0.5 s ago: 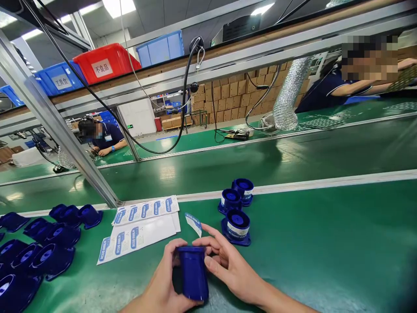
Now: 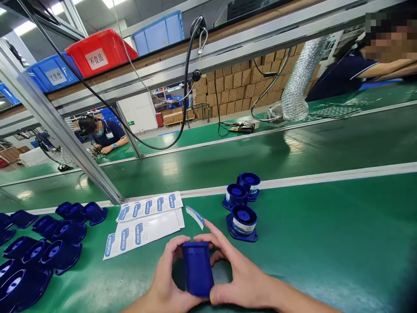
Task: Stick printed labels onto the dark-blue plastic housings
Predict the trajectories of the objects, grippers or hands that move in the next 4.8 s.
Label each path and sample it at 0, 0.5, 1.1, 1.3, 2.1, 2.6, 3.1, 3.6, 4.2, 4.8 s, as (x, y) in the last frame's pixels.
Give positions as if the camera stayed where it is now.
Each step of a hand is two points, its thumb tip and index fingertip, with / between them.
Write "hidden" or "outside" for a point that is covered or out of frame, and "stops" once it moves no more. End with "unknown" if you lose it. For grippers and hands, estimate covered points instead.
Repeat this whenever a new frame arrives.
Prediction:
dark-blue plastic housing: (197, 269) (207, 279) (186, 251) (181, 250) (188, 258) stops
blue and white printed label: (195, 217) (198, 216) (200, 217) (205, 247) (205, 260) stops
left hand: (211, 300)/(186, 240) (208, 290)/(204, 256) (188, 264)/(182, 230) (182, 264)/(179, 228) (189, 278)/(186, 236) (189, 272)/(187, 234) stops
right hand: (209, 301)/(202, 223) (203, 265)/(203, 220) (204, 282)/(206, 225) (215, 261)/(213, 251) (207, 252)/(213, 255) (206, 252)/(212, 257) stops

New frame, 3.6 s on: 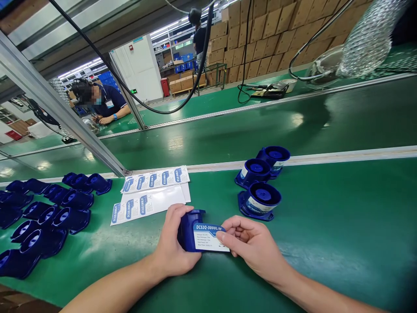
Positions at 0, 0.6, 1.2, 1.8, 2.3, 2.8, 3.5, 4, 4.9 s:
right hand: (215, 232)/(220, 234) (214, 233)/(219, 234) (214, 232)/(220, 234) (214, 232)/(220, 234) (216, 232)/(221, 236) (214, 231)/(219, 235) (214, 231)/(221, 237) (213, 231)/(220, 236) (212, 224)/(214, 224)

